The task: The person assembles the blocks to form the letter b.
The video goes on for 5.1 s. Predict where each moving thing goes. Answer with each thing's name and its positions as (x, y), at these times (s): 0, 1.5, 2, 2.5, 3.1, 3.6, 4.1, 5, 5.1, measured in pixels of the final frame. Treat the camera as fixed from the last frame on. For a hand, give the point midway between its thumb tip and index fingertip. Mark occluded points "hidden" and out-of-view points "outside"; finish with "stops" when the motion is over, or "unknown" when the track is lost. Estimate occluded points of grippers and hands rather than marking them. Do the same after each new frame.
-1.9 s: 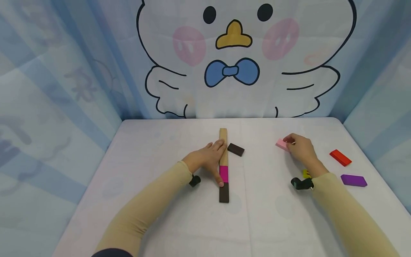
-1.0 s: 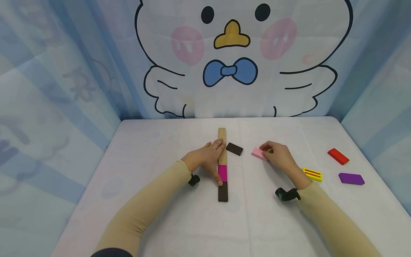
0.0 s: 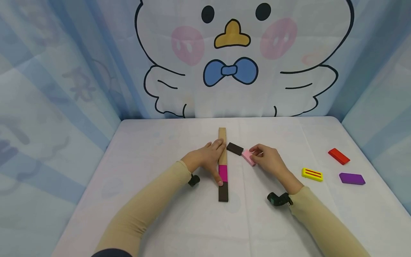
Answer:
yellow block with red stripes: (312, 174) (312, 175) (301, 176) (286, 176) (269, 174) (261, 172) stops
right hand: (252, 153) (313, 172) (303, 173) (288, 173) (270, 170) (263, 164) (261, 164) (291, 171) (301, 171)

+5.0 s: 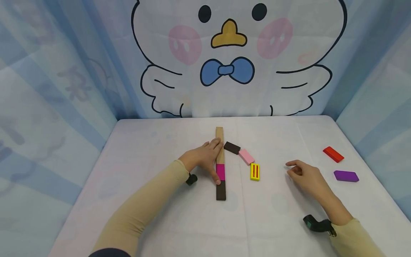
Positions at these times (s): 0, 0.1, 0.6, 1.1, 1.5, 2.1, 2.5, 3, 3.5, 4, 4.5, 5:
purple block: (346, 176) (346, 176) (345, 175) (340, 178) (324, 182) (298, 187) (280, 192) (253, 195) (237, 195) stops
right hand: (287, 169) (297, 169) (339, 172) (339, 177) (322, 182) (294, 188) (277, 193) (250, 195) (230, 196) (226, 196) (235, 186) (295, 164)

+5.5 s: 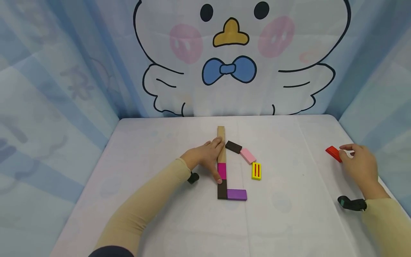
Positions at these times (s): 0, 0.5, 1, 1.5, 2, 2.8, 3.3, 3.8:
red block: (335, 153) (333, 154) (323, 160) (312, 169) (296, 180) (267, 190) (259, 189) (256, 189)
right hand: (340, 151) (338, 154) (329, 158) (317, 165) (299, 176) (270, 187) (262, 187) (260, 187)

